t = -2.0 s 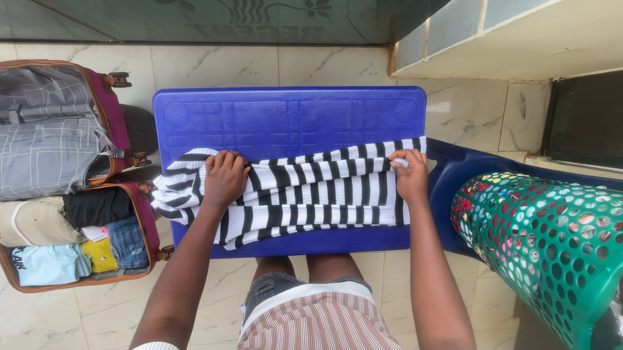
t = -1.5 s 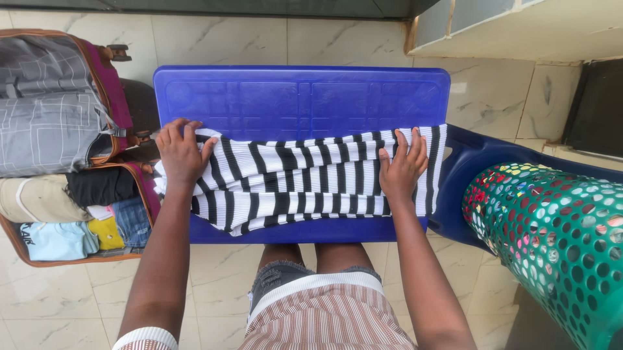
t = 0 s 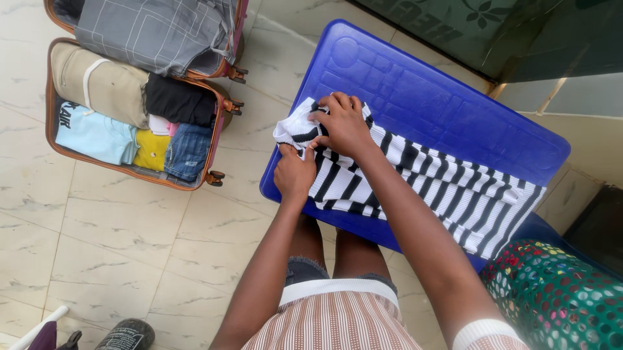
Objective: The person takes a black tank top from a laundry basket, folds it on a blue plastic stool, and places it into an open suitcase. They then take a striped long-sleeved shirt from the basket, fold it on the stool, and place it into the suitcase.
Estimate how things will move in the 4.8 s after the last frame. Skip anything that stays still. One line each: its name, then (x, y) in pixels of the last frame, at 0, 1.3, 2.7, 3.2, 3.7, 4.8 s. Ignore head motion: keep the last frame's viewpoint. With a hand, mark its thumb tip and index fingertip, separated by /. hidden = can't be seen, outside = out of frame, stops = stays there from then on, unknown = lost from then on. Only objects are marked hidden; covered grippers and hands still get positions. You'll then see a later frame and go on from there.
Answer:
black and white striped long-sleeved shirt: (409, 177) (396, 190) (406, 205) (412, 205) (415, 204) (406, 207)
left hand: (308, 149)/(294, 154) (329, 167)/(337, 147) (336, 231)/(341, 223) (354, 229)/(365, 209) (357, 175)/(364, 147) (307, 217)/(312, 212)
right hand: (314, 144)/(313, 120) (372, 223)/(387, 210) (476, 256)/(477, 255) (447, 247)/(478, 245) (484, 207)/(504, 207) (384, 235)/(383, 229)

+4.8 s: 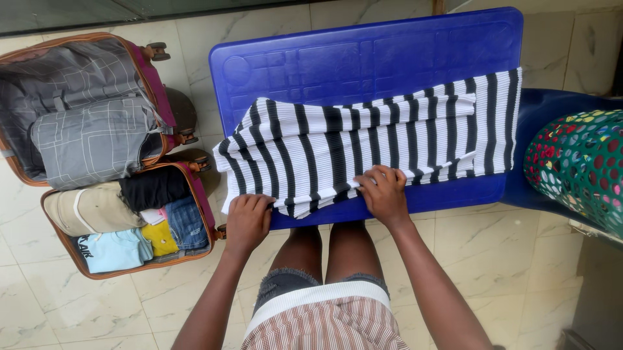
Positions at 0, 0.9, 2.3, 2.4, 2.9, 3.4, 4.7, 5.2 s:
black and white striped long-sleeved shirt: (365, 144) (377, 138) (377, 146) (375, 141) (374, 142) (369, 140) (372, 156) (363, 152)
left hand: (269, 207)/(271, 200) (261, 183)/(262, 175) (280, 121)/(283, 105) (281, 108)/(280, 102) (271, 105)/(271, 95) (302, 124)/(290, 103) (302, 74)/(306, 100) (291, 128)/(289, 94)
right hand: (360, 184)/(356, 178) (263, 212)/(269, 187) (305, 190)/(330, 185) (307, 167)/(333, 158) (320, 147)/(341, 137) (312, 185)/(348, 192) (355, 242)/(345, 211) (311, 224)/(322, 218)

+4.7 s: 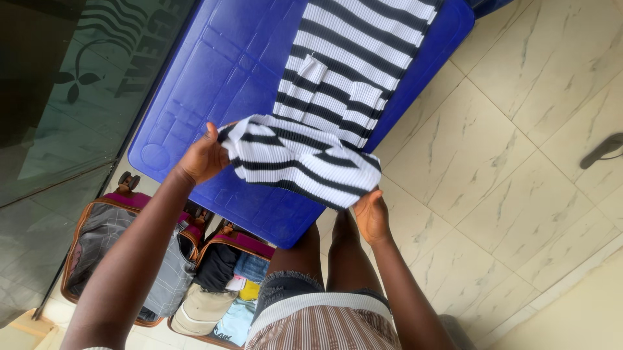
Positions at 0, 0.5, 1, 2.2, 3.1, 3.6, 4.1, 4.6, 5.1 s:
black and white striped long-sleeved shirt: (326, 117) (330, 115) (333, 104) (328, 108) (324, 103) (316, 130) (305, 124) (305, 135) (316, 202)
left hand: (213, 126)/(246, 131) (259, 158)/(239, 137) (293, 175)/(291, 147) (259, 176)/(274, 161) (287, 188)/(296, 163) (260, 197)/(277, 174) (292, 185)/(288, 166) (293, 187)/(295, 188) (273, 213)/(300, 190)
right hand: (378, 193)/(357, 173) (348, 204)/(355, 191) (314, 200)/(324, 176) (351, 200)/(329, 185) (325, 208)/(334, 174) (368, 203)/(358, 180) (310, 211)/(297, 176) (311, 192)/(286, 169) (333, 199)/(312, 185)

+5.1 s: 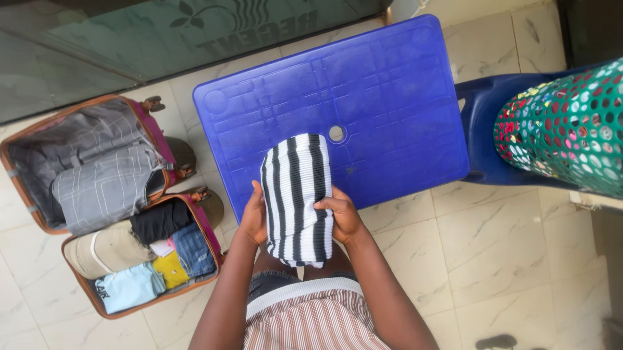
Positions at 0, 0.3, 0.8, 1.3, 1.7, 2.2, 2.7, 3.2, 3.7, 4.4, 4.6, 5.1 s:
black and white striped long-sleeved shirt: (297, 199) (292, 205) (148, 248) (118, 283) (93, 319) (67, 306) (123, 256) (114, 257) (126, 254) (133, 256) (124, 261) (114, 254)
left hand: (256, 183)/(285, 185) (266, 206)/(269, 196) (108, 281)/(128, 251) (98, 305)/(113, 280) (96, 293)/(108, 273) (102, 289)/(111, 268) (77, 282)/(81, 275) (100, 238)/(106, 223) (85, 262)/(89, 261) (138, 253)/(139, 251) (138, 263)/(144, 258) (109, 265)/(104, 265)
right hand: (319, 204)/(307, 185) (314, 217)/(304, 188) (209, 252)/(208, 214) (127, 318)/(129, 285) outside outside/(16, 349) (155, 267)/(146, 267) (123, 246)/(115, 233) (166, 237)/(175, 229) (163, 260)/(173, 247) (139, 278)/(150, 256) (124, 288)/(122, 253)

